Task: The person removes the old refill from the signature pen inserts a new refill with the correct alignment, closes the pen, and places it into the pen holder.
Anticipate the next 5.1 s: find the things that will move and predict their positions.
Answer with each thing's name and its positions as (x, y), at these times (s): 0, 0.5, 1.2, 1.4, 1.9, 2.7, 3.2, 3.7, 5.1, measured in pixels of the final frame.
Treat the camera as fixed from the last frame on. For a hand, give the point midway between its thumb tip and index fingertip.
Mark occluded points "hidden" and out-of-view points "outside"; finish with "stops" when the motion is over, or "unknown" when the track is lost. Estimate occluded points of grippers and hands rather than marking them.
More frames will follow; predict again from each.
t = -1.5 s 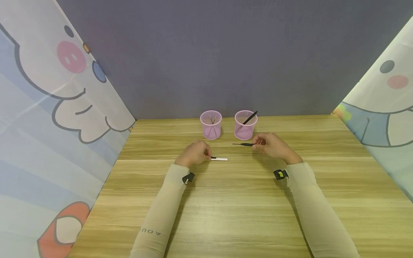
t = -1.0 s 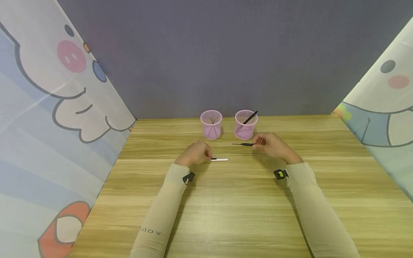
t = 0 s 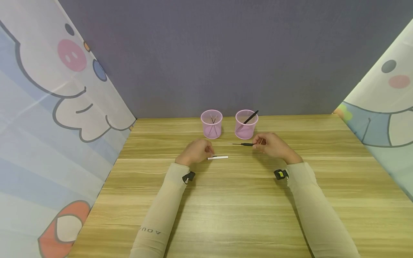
black pen grip section: (248, 144) (247, 145) (240, 143) stops
thin pen refill: (240, 144) (239, 145) (231, 143) (229, 144) (230, 144) (229, 145) stops
left hand: (212, 155) (215, 147) (220, 145) (220, 144) (221, 145) (221, 146) (220, 146) (219, 146) (217, 145)
right hand: (256, 147) (254, 148) (246, 145) stops

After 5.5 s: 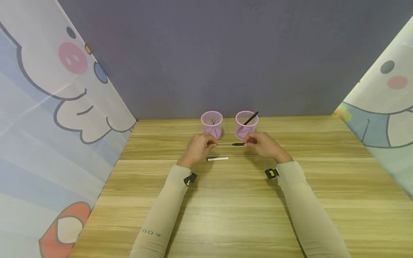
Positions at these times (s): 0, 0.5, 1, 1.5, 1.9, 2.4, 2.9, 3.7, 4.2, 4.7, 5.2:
thin pen refill: (226, 145) (225, 144) (225, 144) (223, 143) (222, 143) (221, 143) (220, 142) (217, 147) (215, 149) stops
left hand: (216, 146) (216, 145) (215, 145) (214, 144) (212, 144) (211, 143) (210, 143) (206, 147) (204, 150) (202, 152) (201, 152)

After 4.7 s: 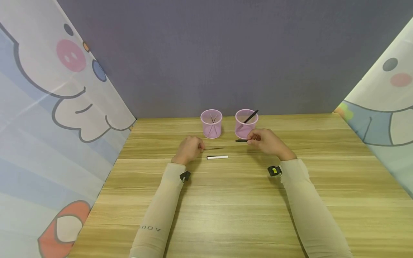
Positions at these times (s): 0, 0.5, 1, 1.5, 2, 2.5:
left hand: (202, 150) (200, 151) (201, 151) (202, 147) (205, 134) (208, 120)

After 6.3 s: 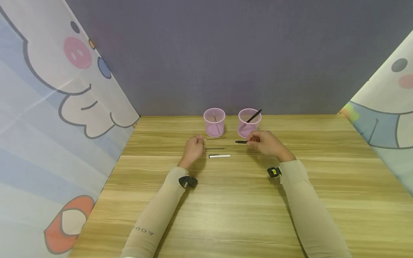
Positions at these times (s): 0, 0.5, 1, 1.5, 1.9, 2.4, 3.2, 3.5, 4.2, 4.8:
thin pen refill: (215, 138) (216, 139) (219, 141) (220, 142) (221, 142) (221, 142) stops
left hand: (202, 142) (204, 143) (205, 143) (206, 144) (206, 144) (206, 144) (208, 144) (209, 145) (211, 146) (211, 146)

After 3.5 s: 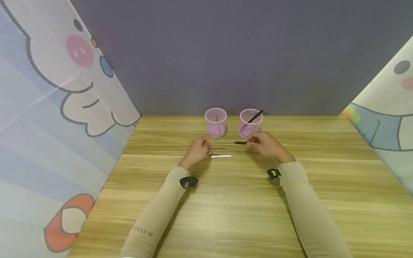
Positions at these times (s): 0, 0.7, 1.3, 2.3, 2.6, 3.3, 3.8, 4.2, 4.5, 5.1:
left hand: (210, 144) (212, 146) (213, 146) (214, 147) (214, 147) stops

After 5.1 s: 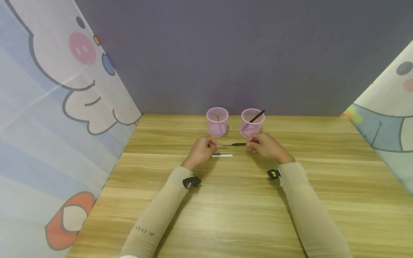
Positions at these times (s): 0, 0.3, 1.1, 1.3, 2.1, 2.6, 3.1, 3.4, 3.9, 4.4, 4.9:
left hand: (218, 148) (218, 148) (219, 149) (219, 149) (218, 146) (213, 157) (213, 159) (212, 160) (213, 160) (213, 158) (212, 153)

